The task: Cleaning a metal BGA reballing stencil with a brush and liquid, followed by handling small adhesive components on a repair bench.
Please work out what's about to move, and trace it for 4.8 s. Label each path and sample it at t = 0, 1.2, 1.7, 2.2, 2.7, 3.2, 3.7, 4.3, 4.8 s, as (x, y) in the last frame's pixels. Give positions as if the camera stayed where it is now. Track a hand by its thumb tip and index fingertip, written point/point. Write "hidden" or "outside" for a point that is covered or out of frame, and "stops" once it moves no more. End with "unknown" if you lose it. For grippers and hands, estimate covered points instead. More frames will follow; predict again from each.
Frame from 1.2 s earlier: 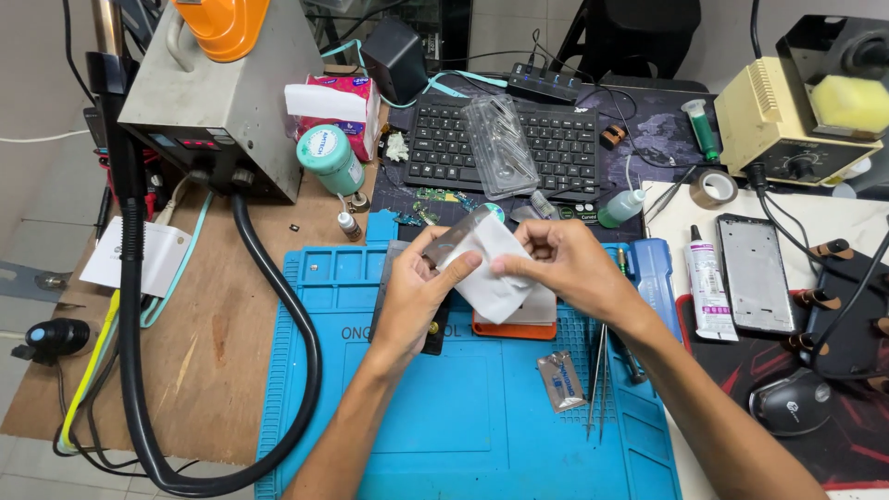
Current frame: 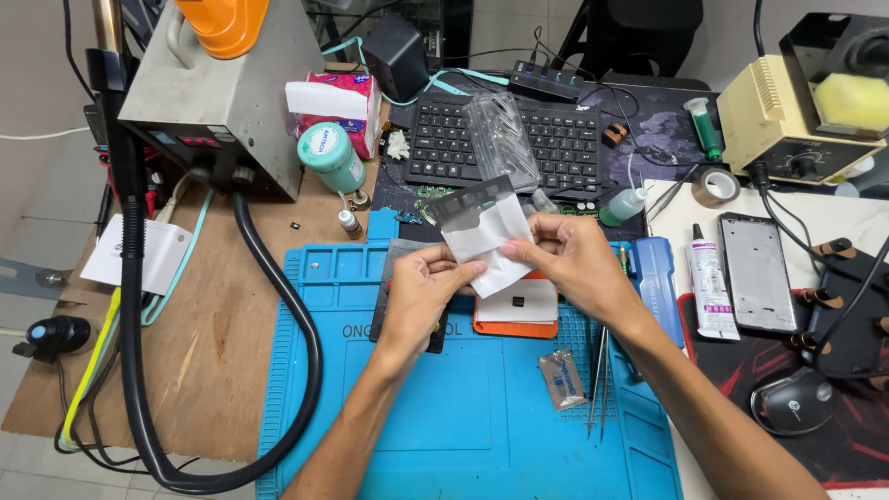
square metal reballing stencil: (478, 221) (514, 249) (552, 208) (514, 269) (518, 257) (501, 277) (501, 269) (504, 272) (503, 281)
white tissue sheet: (490, 247) (500, 267) (465, 231) (470, 263) (469, 261) (467, 263) (471, 263) (476, 270) (483, 266)
left hand: (488, 261)/(480, 253) (497, 275)/(490, 259) (464, 238)/(470, 234) (490, 259)/(478, 251) (469, 259)/(462, 221) (488, 266)/(471, 230) (475, 259)/(468, 226) (483, 273)/(479, 238) (485, 273)/(483, 235)
right hand: (496, 249)/(504, 250) (518, 226)/(514, 233) (576, 186)/(559, 192) (511, 241)/(500, 265) (542, 196)/(502, 206) (542, 236)/(504, 217) (522, 238)/(517, 239) (534, 221)/(515, 244) (520, 240)/(521, 246)

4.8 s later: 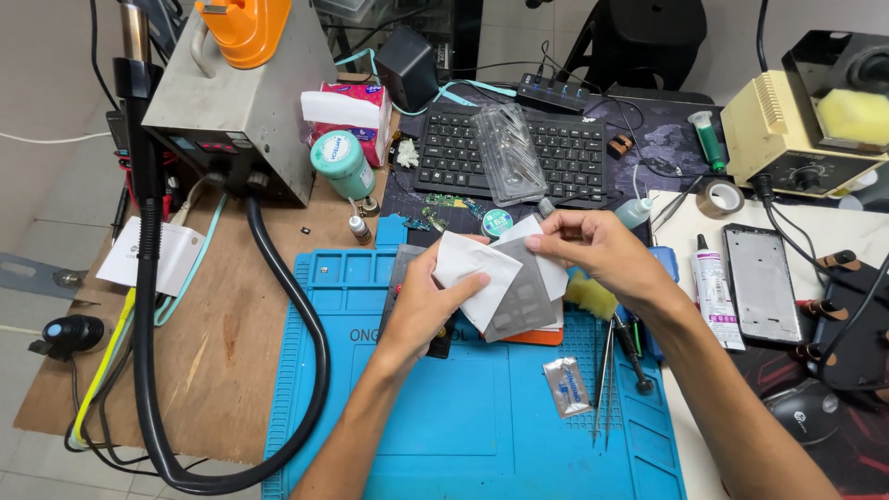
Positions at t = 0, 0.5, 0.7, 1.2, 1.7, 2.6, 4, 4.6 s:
square metal reballing stencil: (508, 286) (510, 303) (510, 302) (516, 298) (503, 310) (501, 289) (493, 230) (461, 216)
white tissue sheet: (489, 271) (491, 281) (495, 280) (498, 277) (494, 286) (480, 268) (496, 326) (478, 304)
left hand: (491, 278)/(489, 241) (496, 289)/(500, 248) (497, 287)/(500, 244) (506, 276)/(492, 233) (497, 272)/(485, 271) (488, 258)/(478, 262) (502, 275)/(501, 244) (470, 249)/(475, 247)
right hand: (526, 246)/(527, 252) (515, 255)/(516, 263) (515, 256)/(510, 252) (506, 263)/(522, 272) (499, 270)/(506, 271) (508, 258)/(516, 251) (535, 236)/(528, 208) (518, 263)/(516, 241)

